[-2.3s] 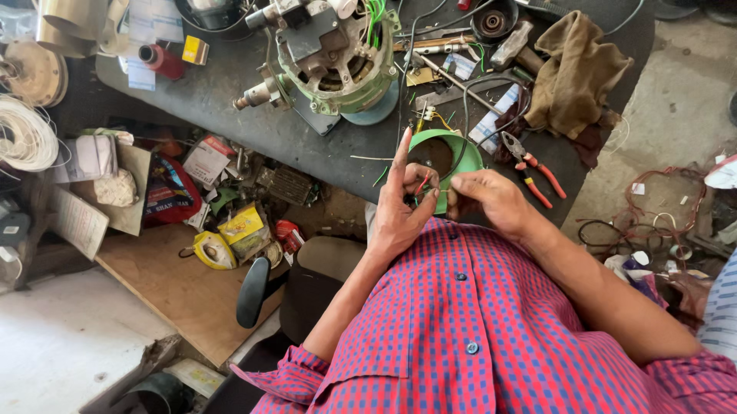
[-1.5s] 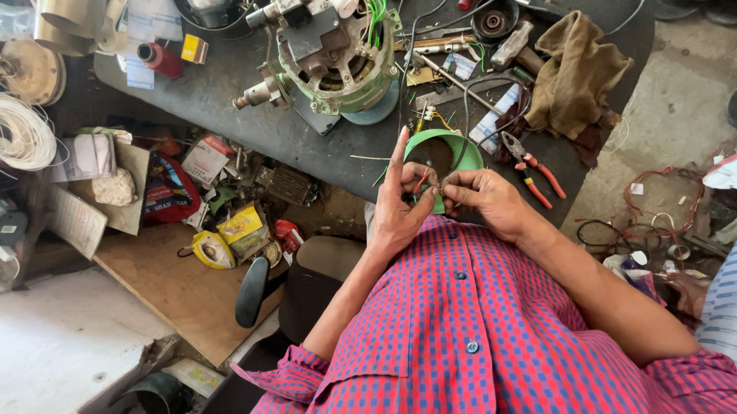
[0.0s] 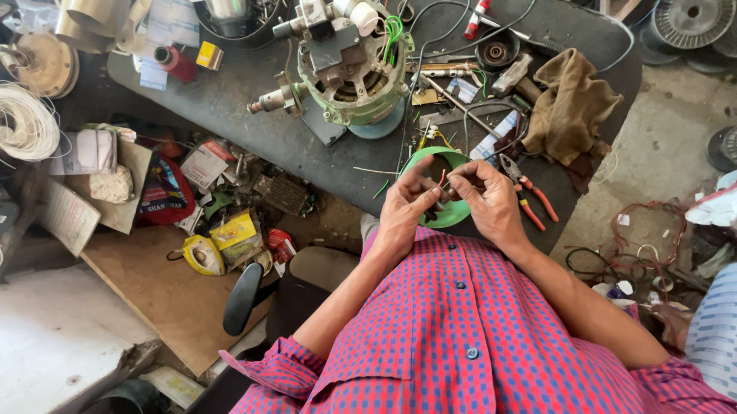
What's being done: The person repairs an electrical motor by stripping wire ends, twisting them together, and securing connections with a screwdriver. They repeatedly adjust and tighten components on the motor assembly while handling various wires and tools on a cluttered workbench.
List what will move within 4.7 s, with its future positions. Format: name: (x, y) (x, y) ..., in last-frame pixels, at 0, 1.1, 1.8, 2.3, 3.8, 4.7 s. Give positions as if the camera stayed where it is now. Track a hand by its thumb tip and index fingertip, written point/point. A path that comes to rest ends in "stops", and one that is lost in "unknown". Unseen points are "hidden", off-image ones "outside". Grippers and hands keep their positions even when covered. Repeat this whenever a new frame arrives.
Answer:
black cable with red and green wire ends: (440, 193) (441, 192) (416, 180) (366, 157) (329, 83) (327, 90)
left hand: (438, 191)/(432, 158) (439, 188)/(448, 182) (409, 160)/(418, 168) (347, 113)/(355, 124) (324, 83)/(318, 36) (323, 93)/(293, 19)
right hand: (454, 179)/(453, 178) (455, 177)/(453, 176) (439, 163)/(431, 154) (397, 187)/(398, 176) (336, 110)/(340, 84) (346, 107)/(344, 103)

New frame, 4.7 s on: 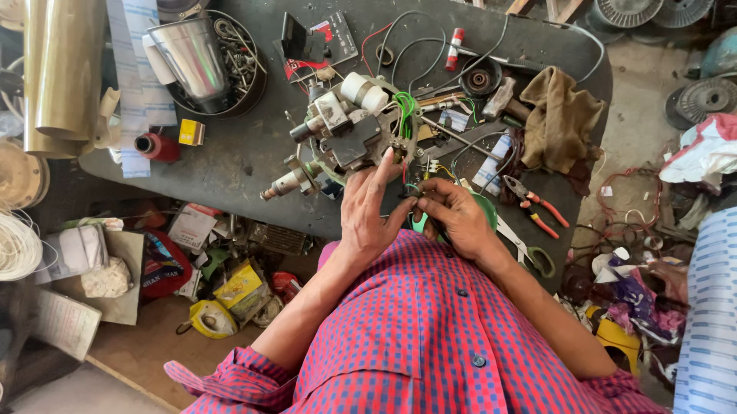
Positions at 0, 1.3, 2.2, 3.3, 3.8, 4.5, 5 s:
black cable with red and green wire ends: (410, 193) (403, 181) (409, 191) (448, 185) (441, 179) (436, 175) (433, 176)
yellow-handled screwdriver: hidden hidden hidden hidden (462, 160) (476, 132) (457, 135)
left hand: (412, 199)/(386, 151) (399, 183)/(378, 139) (392, 170)/(367, 138) (434, 174)/(409, 149) stops
right hand: (422, 198)/(414, 193) (414, 190)/(405, 186) (493, 201)/(503, 179) (453, 182)/(448, 182) (463, 181)/(452, 176) (471, 145)/(480, 105) (454, 143)/(463, 110)

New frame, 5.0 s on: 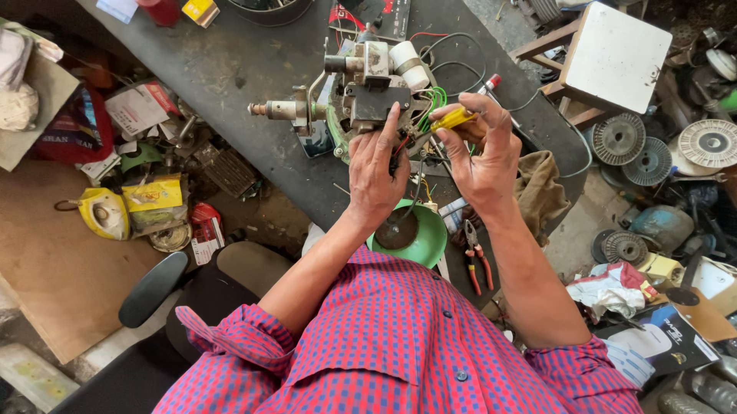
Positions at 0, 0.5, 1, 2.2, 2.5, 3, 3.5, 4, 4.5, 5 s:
black cable with red and green wire ends: (400, 155) (399, 157) (400, 157) (401, 154) (400, 154) (404, 153) (410, 165) (412, 166) (400, 158) (391, 166)
yellow-handled screwdriver: (447, 121) (442, 126) (430, 133) (433, 129) (434, 131) (473, 153) (470, 179) (436, 178) (415, 185) (399, 194)
left hand: (402, 150)/(392, 105) (401, 151)/(391, 105) (403, 151)/(391, 106) (402, 150)/(391, 104) (404, 150)/(390, 103) (404, 148)/(393, 102) (405, 150)/(399, 104) (406, 154)/(396, 98) (397, 150)/(385, 88) (388, 160)/(407, 101)
right hand: (439, 130)/(467, 96) (422, 131)/(445, 99) (417, 140)/(423, 113) (431, 135)/(432, 106) (432, 136)/(433, 108) (466, 158)/(485, 122) (460, 186)/(478, 152) (411, 179)/(422, 152) (396, 178)/(412, 149) (393, 174)/(407, 160)

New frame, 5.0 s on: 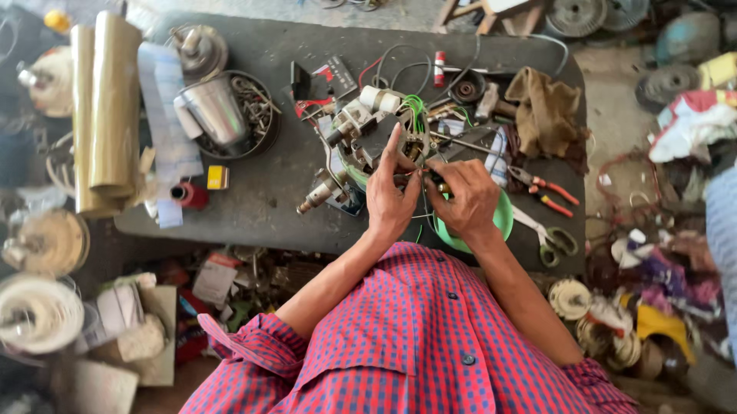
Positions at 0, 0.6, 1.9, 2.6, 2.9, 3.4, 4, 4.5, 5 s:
black cable with red and green wire ends: (423, 175) (448, 162) (450, 161) (447, 160) (447, 161) (447, 159) (445, 152) stops
yellow-handled screwdriver: (444, 189) (465, 180) (464, 174) (459, 171) (457, 172) (456, 172) (456, 165) stops
left hand: (417, 172)/(395, 125) (402, 167)/(419, 141) (418, 166)/(440, 119) (420, 165)/(440, 119) (421, 164)/(441, 118) (419, 165)/(439, 118) (420, 165)/(441, 119) stops
right hand: (429, 179)/(430, 161) (452, 169)/(460, 166) (448, 166)/(460, 171) (444, 161)/(456, 167) (443, 160)/(456, 166) (447, 160)/(456, 168) (442, 155)/(457, 160) stops

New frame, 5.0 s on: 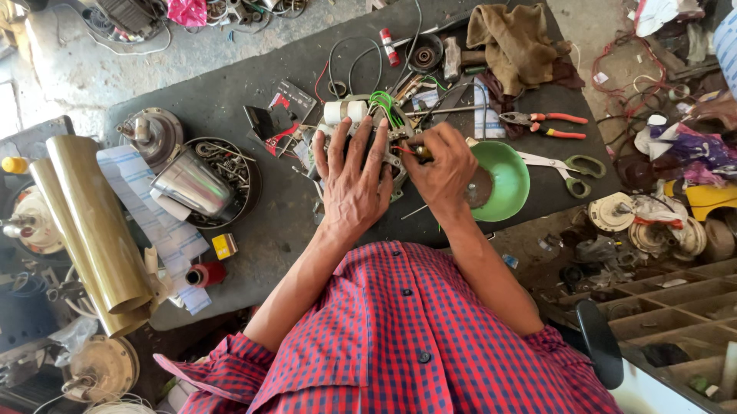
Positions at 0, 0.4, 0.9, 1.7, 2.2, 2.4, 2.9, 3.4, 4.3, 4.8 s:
black cable with red and green wire ends: (401, 147) (400, 143) (390, 155) (400, 164) (401, 159) (399, 159) (404, 158) (407, 157) (406, 157) (405, 152)
yellow-handled screwdriver: (421, 151) (422, 150) (418, 166) (456, 117) (405, 109) (400, 107) (396, 102) (391, 107) (439, 103) (430, 142)
left hand: (384, 167)/(383, 122) (388, 179)/(390, 145) (391, 199)/(383, 195) (400, 192)/(394, 182) (400, 185)/(394, 180) stops
right hand: (403, 147)/(413, 142) (399, 146)/(414, 139) (395, 158)/(400, 146) (439, 109)/(445, 115) (394, 120)/(402, 82) (390, 119)/(396, 79) (386, 117)/(390, 77) (383, 122)/(376, 84) (422, 108)/(414, 100) (408, 151)/(410, 145)

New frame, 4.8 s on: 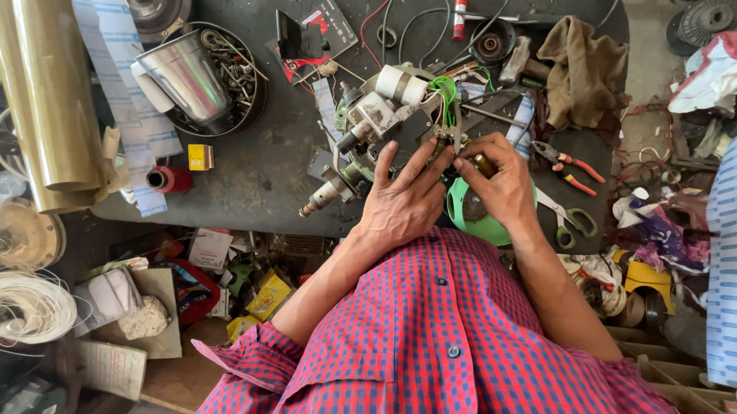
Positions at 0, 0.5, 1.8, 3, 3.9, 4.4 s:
black cable with red and green wire ends: (454, 163) (450, 167) (450, 206) (417, 228) (420, 217) (420, 219)
yellow-handled screwdriver: (484, 164) (476, 163) (487, 225) (447, 234) (446, 237) (452, 234)
left hand: (439, 194)/(432, 190) (439, 194)/(432, 191) (440, 205)/(440, 141) (413, 234)/(444, 170) (412, 221)/(445, 159) (414, 222)/(450, 163)
right hand: (457, 163)/(461, 158) (456, 163)/(461, 159) (458, 210)/(467, 195) (423, 231)/(419, 227) (426, 223)/(424, 215) (428, 219)/(427, 217)

